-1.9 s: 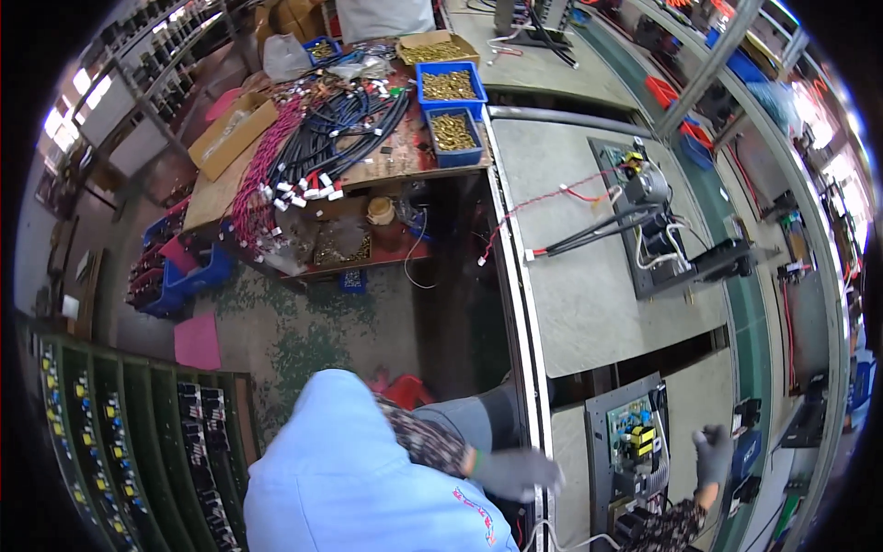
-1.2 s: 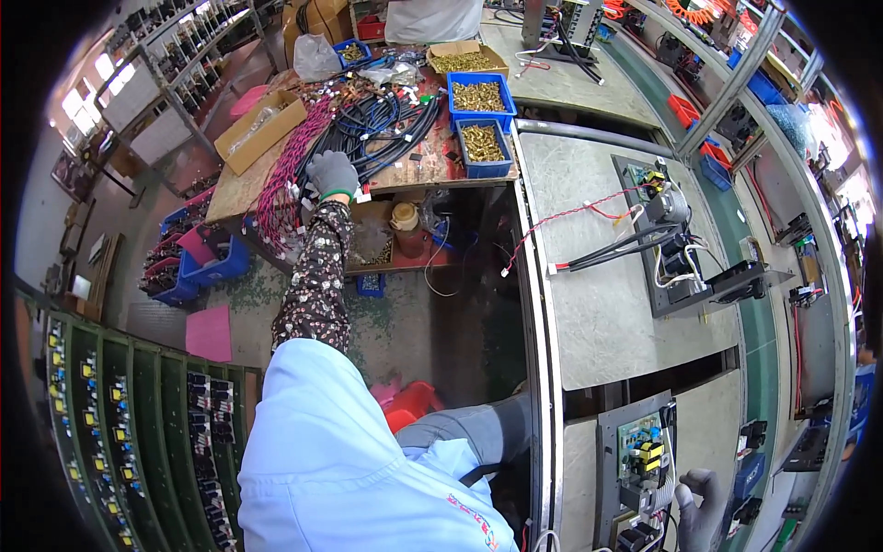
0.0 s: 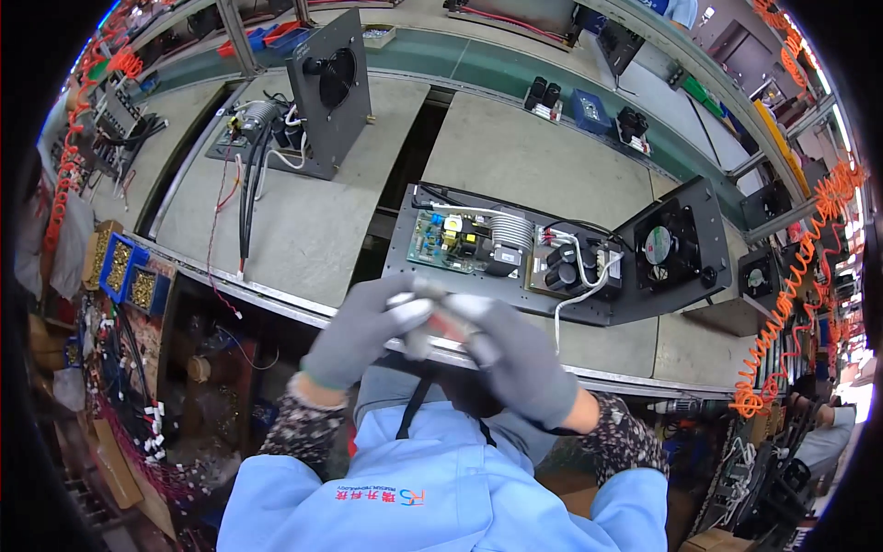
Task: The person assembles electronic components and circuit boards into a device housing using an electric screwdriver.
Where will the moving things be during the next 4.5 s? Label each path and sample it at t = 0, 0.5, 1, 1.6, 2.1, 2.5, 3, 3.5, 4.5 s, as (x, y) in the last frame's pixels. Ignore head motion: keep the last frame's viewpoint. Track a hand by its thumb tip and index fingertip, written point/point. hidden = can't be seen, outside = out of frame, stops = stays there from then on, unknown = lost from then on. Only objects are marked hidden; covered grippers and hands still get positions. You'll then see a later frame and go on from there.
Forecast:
black sleeved cable with red wires and white connectors: (462, 331) (540, 330) (544, 331) (567, 257) (563, 256) (562, 260) (565, 261) (558, 253) hidden
left hand: (428, 311)/(440, 306) (517, 314)/(521, 320) (523, 313)/(529, 309) (539, 312)/(541, 317) (543, 334)/(540, 327) (542, 336)/(541, 328) (540, 341)/(541, 331) (537, 339)/(539, 327) (141, 446)/(146, 455)
right hand: (470, 348)/(452, 308) (534, 333)/(534, 310) (536, 333)/(536, 307) (561, 265)/(559, 247) (555, 268)/(551, 255) (553, 271)/(553, 260) (553, 273)/(554, 264) (547, 271)/(554, 256) (487, 236)/(486, 222)

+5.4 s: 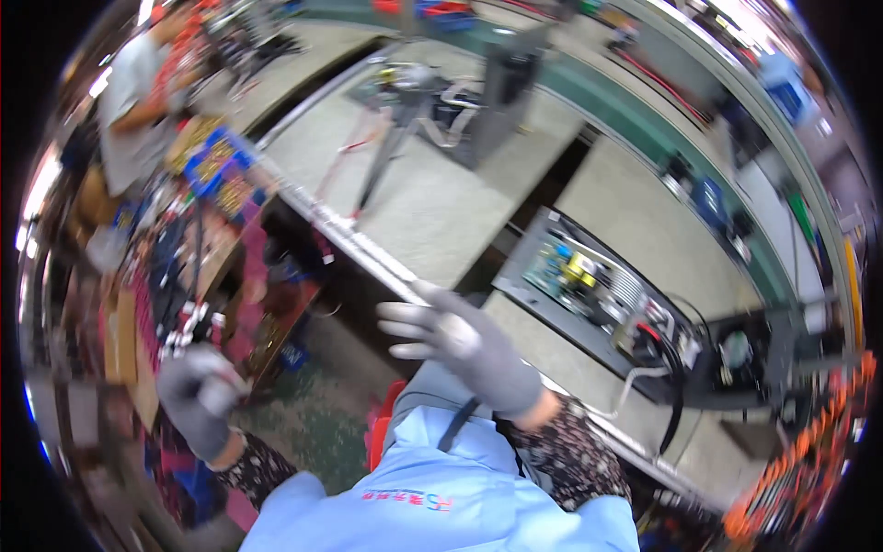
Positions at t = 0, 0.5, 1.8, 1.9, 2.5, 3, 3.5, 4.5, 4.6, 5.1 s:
thin red and black twisted wire: (235, 379) (548, 387) (560, 364) (565, 361) (569, 322) (564, 310) (559, 319) (557, 321) (557, 321) (544, 305)
left hand: (215, 383)/(218, 374) (514, 369)/(518, 351) (567, 319)/(568, 311) (569, 320)/(569, 315) (583, 314)/(583, 307) (549, 343)/(560, 327) (546, 352)/(556, 336) (543, 355)/(554, 338) (543, 354)/(554, 338) (534, 326)/(543, 317)
right hand: (454, 313)/(415, 282) (526, 372)/(508, 384) (605, 269)/(588, 259) (606, 276)/(586, 267) (593, 261)/(591, 261) (599, 276)/(594, 271) (592, 291)/(593, 283) (590, 287)/(587, 276) (588, 282)/(579, 268) (559, 262)/(553, 254)

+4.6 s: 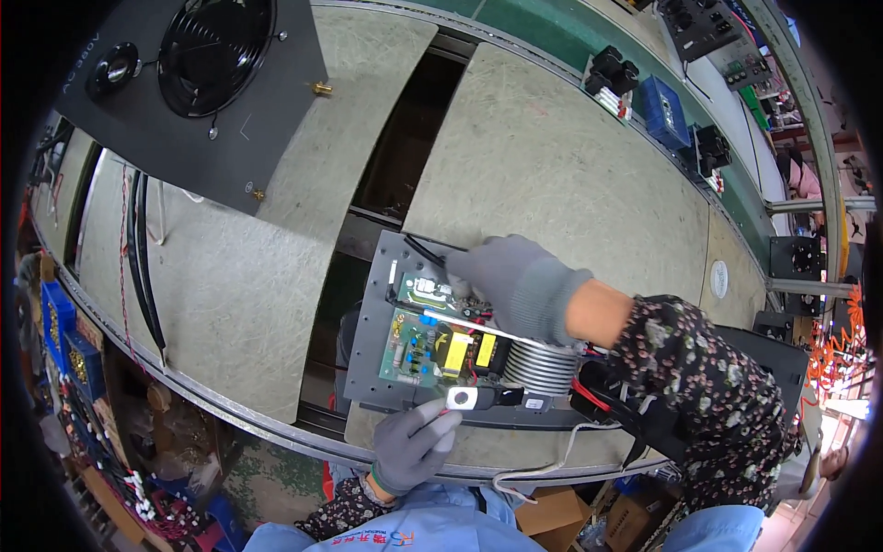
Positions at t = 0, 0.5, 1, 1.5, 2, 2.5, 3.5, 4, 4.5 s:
thin red and black twisted wire: (447, 410) (421, 390) (350, 440) stops
small round dish of screws: (719, 279) (719, 279) (719, 279) (719, 279) (690, 248) (680, 401) (449, 432) (451, 433) hidden
black and green power screwdriver: hidden hidden (661, 470) (661, 470) (662, 471) (685, 527) outside outside outside
left hand: (446, 431)/(454, 413) (424, 399)/(431, 388) (345, 339)/(349, 327) (672, 402)/(688, 381) (686, 266)/(691, 212) (662, 414)/(691, 362) (460, 444)/(444, 393) (457, 446)/(447, 401) unknown
right hand: (490, 306)/(470, 289) (443, 268)/(432, 252) (558, 524)/(558, 501) (616, 484)/(619, 471) (635, 455)/(643, 447) (668, 518)/(671, 492) (494, 497)/(519, 481) (492, 474)/(517, 450) (499, 479)/(526, 455)

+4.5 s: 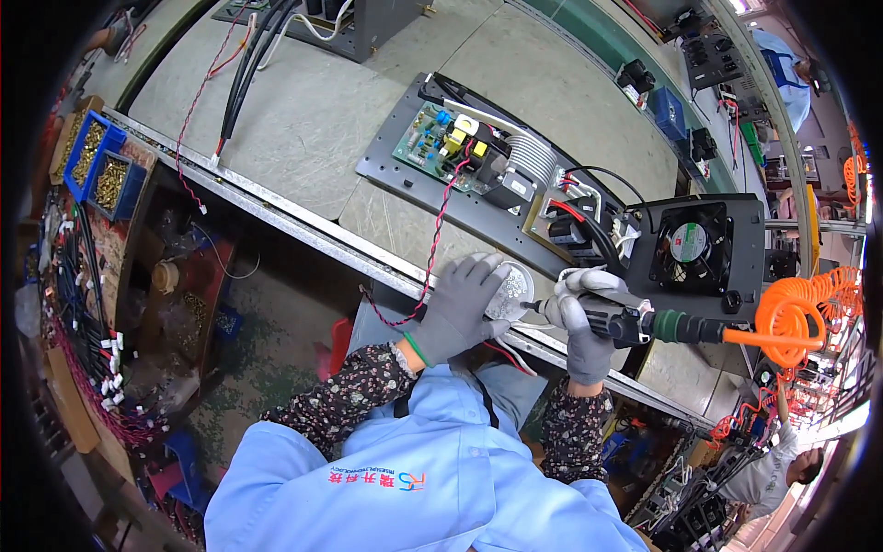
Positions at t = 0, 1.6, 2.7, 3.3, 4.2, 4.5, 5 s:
black sleeved cable with red wires and white connectors: (604, 244) (604, 244) (604, 244) (604, 244) (604, 244) (604, 297) (566, 279)
black and green power screwdriver: (628, 323) (640, 210) (630, 294) (696, 300) (731, 319) (750, 310) (697, 276)
right hand: (566, 301)/(588, 279) (575, 195)/(595, 173) (566, 278)/(578, 255) (651, 265)/(673, 249) (704, 284)/(721, 264) (714, 256)/(737, 246) (645, 241)/(671, 234)

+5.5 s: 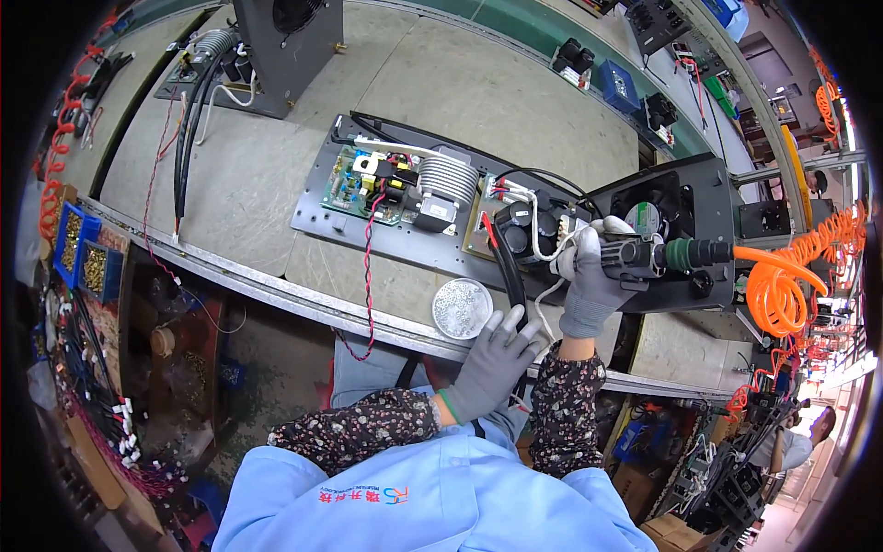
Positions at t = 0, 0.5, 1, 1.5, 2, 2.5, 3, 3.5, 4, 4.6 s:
black sleeved cable with red wires and white connectors: (517, 297) (515, 271) stops
black and green power screwdriver: (640, 255) (669, 329) (584, 297) (580, 287) (583, 287) (595, 288) (579, 116) (573, 111) (652, 235) (573, 288)
left hand: (520, 362)/(535, 342) (473, 345)/(459, 302) (470, 338)/(450, 284) unknown
right hand: (582, 231)/(625, 220) (605, 283)/(633, 254) (518, 275)/(541, 248) (513, 269)/(533, 243) (512, 272)/(533, 247) (509, 269)/(525, 237) (524, 112)/(543, 91) (517, 114)/(532, 96) (558, 211)/(580, 174) (507, 279)/(527, 249)

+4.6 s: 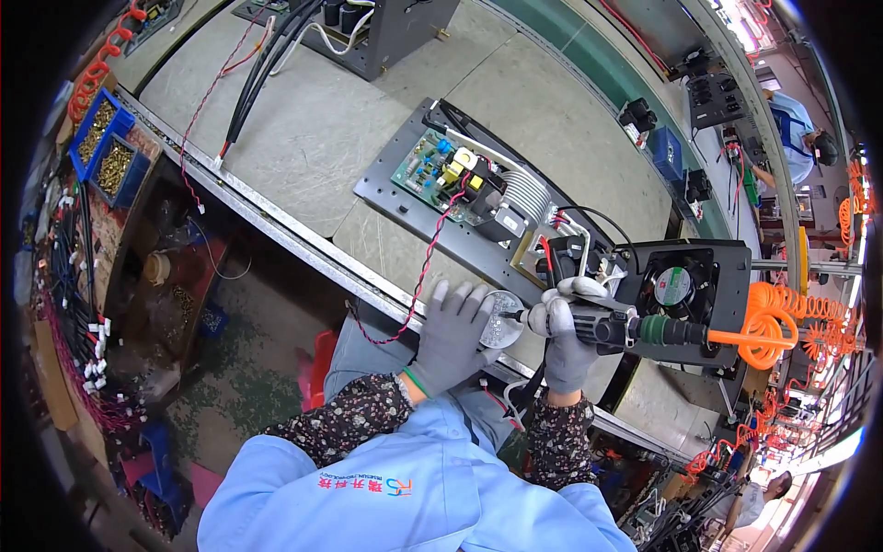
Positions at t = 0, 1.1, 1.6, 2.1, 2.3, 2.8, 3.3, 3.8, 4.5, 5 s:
small round dish of screws: (497, 319) (497, 318) (508, 315) (507, 318) (507, 321) (508, 319) (516, 325) (506, 326) (578, 413) (671, 352)
black and green power screwdriver: (610, 326) (582, 355) (744, 287) (685, 238) (688, 238) (680, 237) (674, 218) (792, 448) (639, 448) (629, 453)
left hand: (494, 347)/(489, 296) (494, 349)/(491, 297) (489, 352)/(484, 301) (481, 359)/(471, 309) (481, 358)/(467, 312) (478, 357)/(468, 309) (480, 343)/(477, 292) (467, 328)/(466, 279) (507, 403)/(540, 358) (639, 344)/(657, 320)
right hand: (554, 302)/(578, 281) (530, 320)/(551, 306) (691, 239)/(715, 232) (640, 216)/(658, 218) (637, 216)/(655, 218) (633, 217)/(650, 217) (632, 194)/(644, 195) (742, 430)/(773, 381) (624, 428)/(631, 430) (616, 433)/(627, 437)

